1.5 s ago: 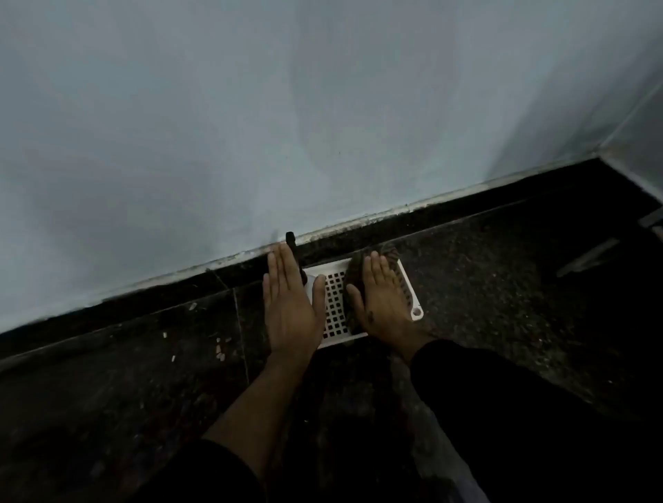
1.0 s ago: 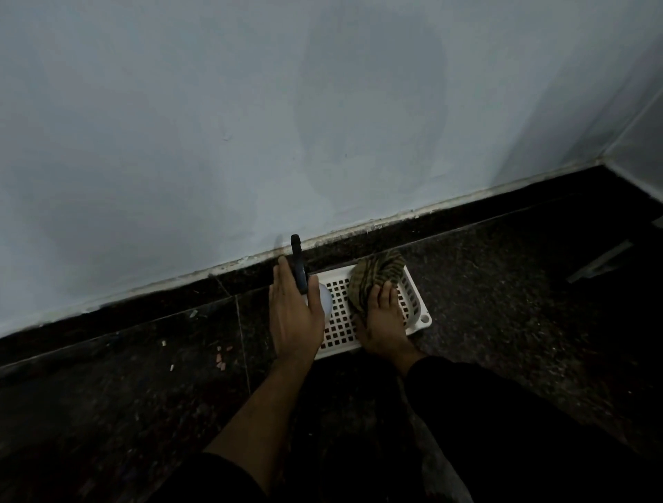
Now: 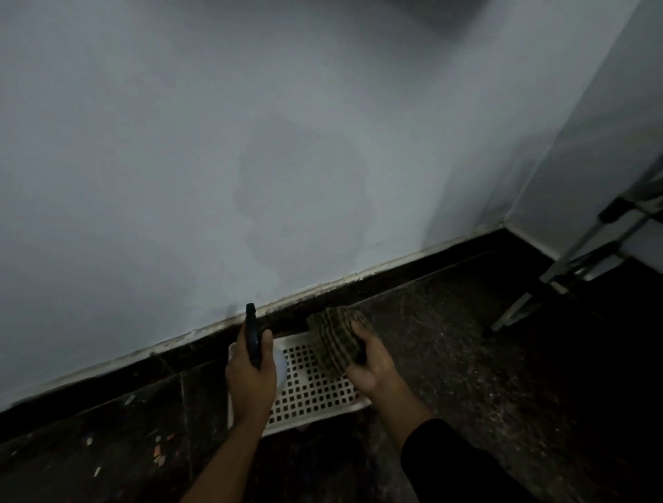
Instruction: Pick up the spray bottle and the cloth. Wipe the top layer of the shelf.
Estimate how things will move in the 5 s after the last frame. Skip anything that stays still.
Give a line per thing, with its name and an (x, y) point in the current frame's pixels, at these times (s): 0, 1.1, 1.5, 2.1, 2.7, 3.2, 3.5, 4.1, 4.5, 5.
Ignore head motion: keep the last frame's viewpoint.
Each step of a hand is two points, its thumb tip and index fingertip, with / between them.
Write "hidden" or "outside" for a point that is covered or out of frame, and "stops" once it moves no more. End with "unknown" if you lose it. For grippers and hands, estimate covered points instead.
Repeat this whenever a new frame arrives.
white spray bottle with black trigger: (277, 365) outside outside outside outside (655, 87) (661, 88) outside outside outside
olive checked cloth: (336, 337) outside outside outside outside outside outside outside outside outside
left hand: (268, 334)/(249, 318) outside outside outside outside outside outside outside outside outside
right hand: (349, 327)/(330, 325) outside outside outside outside outside outside outside outside outside

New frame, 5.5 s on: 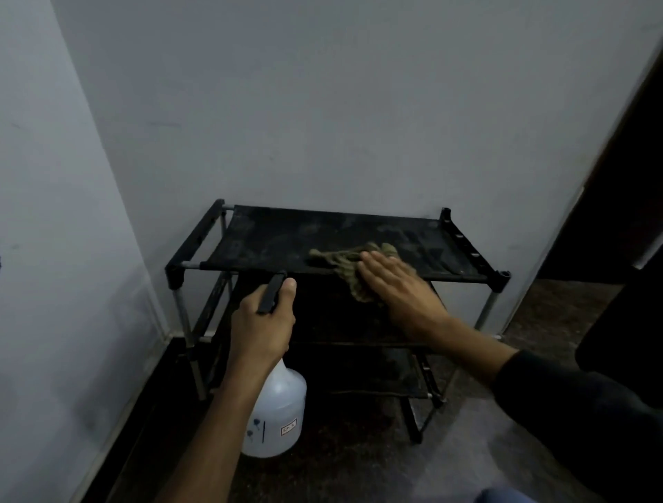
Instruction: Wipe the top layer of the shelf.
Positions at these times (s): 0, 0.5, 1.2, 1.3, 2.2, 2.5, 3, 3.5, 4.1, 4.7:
white spray bottle with black trigger: (277, 402) (337, 418) (299, 418) (312, 417) (300, 381) (276, 381) (273, 376) (280, 377) (298, 377) (368, 387)
olive checked cloth: (357, 267) (413, 271) (352, 270) (385, 275) (412, 238) (407, 215) (297, 239) (346, 228) (381, 232) (458, 216)
left hand: (289, 278)/(293, 305) (335, 292)/(342, 316) (284, 297)/(296, 319) (297, 298)/(308, 319) (296, 267)/(304, 291) (272, 270)/(282, 292) (265, 268)/(276, 295) (271, 269)/(283, 295) (292, 266)/(302, 291) (365, 270)/(375, 294)
right hand: (390, 292)/(365, 261) (380, 289)/(373, 250) (383, 291)/(364, 268) (418, 292)/(401, 268) (424, 209)/(417, 212) (415, 180)/(395, 197) (288, 256)/(287, 248) (325, 234)/(332, 251) (370, 246)/(376, 244) (461, 215)/(459, 219)

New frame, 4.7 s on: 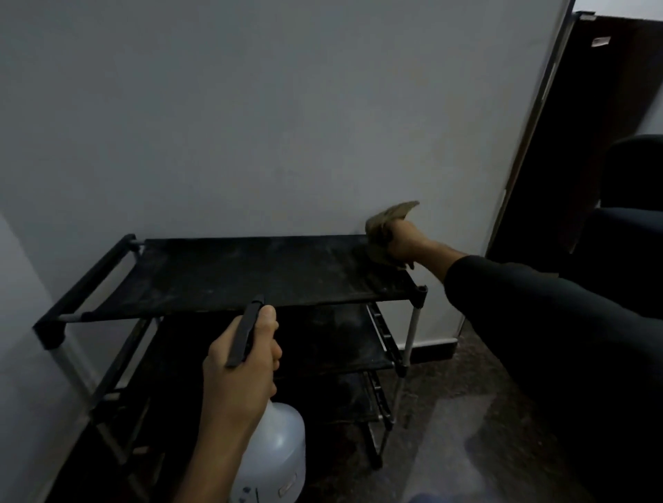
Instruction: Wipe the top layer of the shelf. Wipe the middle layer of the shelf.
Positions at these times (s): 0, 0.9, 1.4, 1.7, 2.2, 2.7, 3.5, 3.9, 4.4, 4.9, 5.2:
white spray bottle with black trigger: (271, 444) (297, 485) outside outside outside outside outside outside outside outside outside
olive checked cloth: (384, 230) (354, 281) (304, 293) (371, 290) (413, 326) (406, 332) (345, 361) (317, 349) (254, 372) (205, 377) (228, 379)
left hand: (266, 307)/(282, 332) (294, 328)/(306, 356) (246, 356)/(262, 381) (296, 367)/(307, 394) (353, 389)/(360, 416) (326, 393)/(336, 416) (271, 410)/(279, 436) (245, 420)/(255, 443) (194, 424)/(206, 443) (175, 432)/(186, 450) (160, 443)/(169, 471)
right hand: (386, 229)/(387, 233) (381, 299)/(367, 286) (304, 328)/(280, 295) (383, 336)/(373, 292) (418, 341)/(434, 310) (409, 344)/(414, 316) (355, 381)/(346, 374) (297, 372)/(307, 355) (280, 395)/(270, 357) (174, 406)/(185, 369) (258, 399)/(242, 368)

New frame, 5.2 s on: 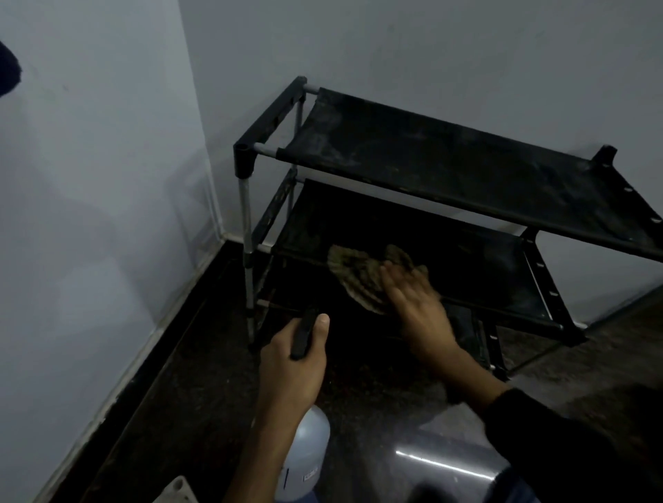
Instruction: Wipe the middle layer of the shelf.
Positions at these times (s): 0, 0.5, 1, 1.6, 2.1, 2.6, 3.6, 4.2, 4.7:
white spray bottle with black trigger: (306, 448) (307, 433) (276, 390) (265, 392) (240, 380) (241, 367) (219, 421) (232, 434) (314, 425)
olive checked cloth: (369, 276) (345, 264) (371, 274) (315, 245) (243, 225) (256, 206) (214, 234) (250, 253) (366, 274)
left hand: (322, 316)/(325, 344) (308, 305)/(317, 317) (268, 272)/(278, 292) (250, 283)/(263, 302) (226, 284)/(240, 313) (226, 289)/(242, 312) (183, 310)/(206, 328) (199, 313)/(221, 321) (298, 305)/(306, 318)
right hand: (395, 308)/(387, 271) (301, 287)/(305, 240) (366, 300)/(361, 260) (334, 243)/(334, 236) (249, 236)/(236, 222) (267, 212)/(254, 205) (226, 207)/(206, 206) (270, 244)/(257, 231) (327, 309)/(332, 262)

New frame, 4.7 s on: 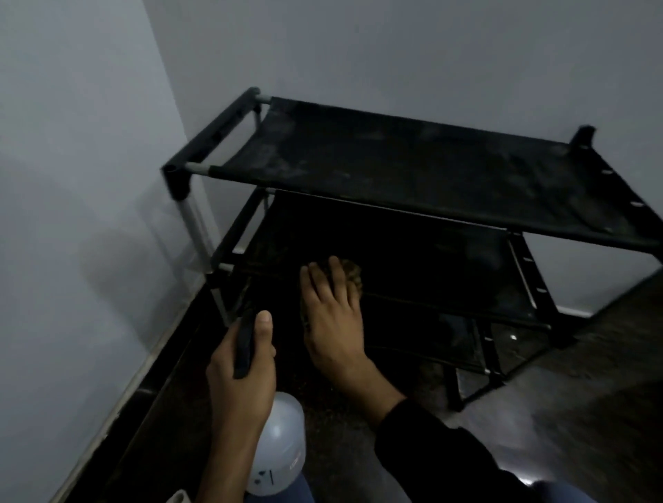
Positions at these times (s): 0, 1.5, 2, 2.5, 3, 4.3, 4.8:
white spray bottle with black trigger: (280, 438) outside outside outside (351, 487) (336, 477) (304, 472)
olive checked cloth: (344, 278) hidden (524, 347) (505, 361) (434, 361) (395, 354) (356, 344)
left hand: (260, 315)/(275, 327) (414, 419)/(415, 436) (423, 429)/(423, 441) (407, 421)/(409, 438) (379, 383)/(377, 399) (356, 374)/(360, 386) (310, 372)/(321, 380)

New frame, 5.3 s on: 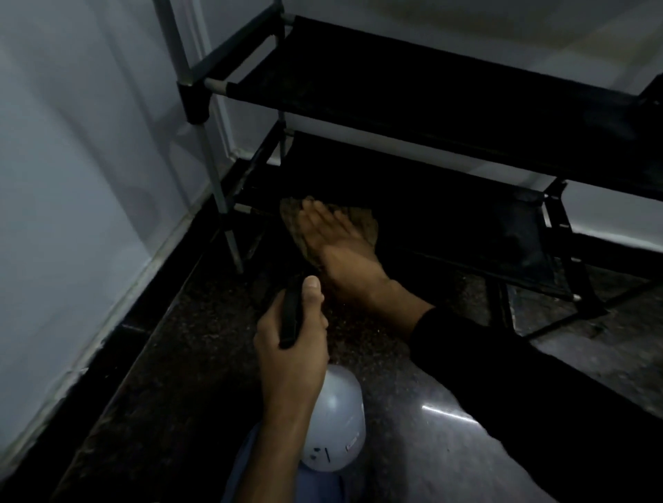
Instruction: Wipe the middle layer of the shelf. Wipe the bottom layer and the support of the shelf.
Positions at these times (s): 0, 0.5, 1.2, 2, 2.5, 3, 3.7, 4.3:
white spray bottle with black trigger: (338, 413) (316, 413) (276, 336) (267, 330) (280, 347) (331, 357) (409, 385) (432, 411)
olive checked cloth: (331, 225) (306, 226) (282, 172) (253, 193) (315, 199) (361, 204) (532, 237) (568, 270)
left hand: (309, 278)/(328, 307) (282, 279)/(305, 301) (242, 214)/(260, 238) (238, 221)/(259, 246) (257, 230)/(276, 256) (311, 236)/(325, 266) (399, 254)/(409, 281) (431, 264)/(432, 300)
right hand: (310, 255)/(303, 210) (262, 245)/(256, 189) (281, 153)/(268, 162) (269, 222)/(231, 199) unknown

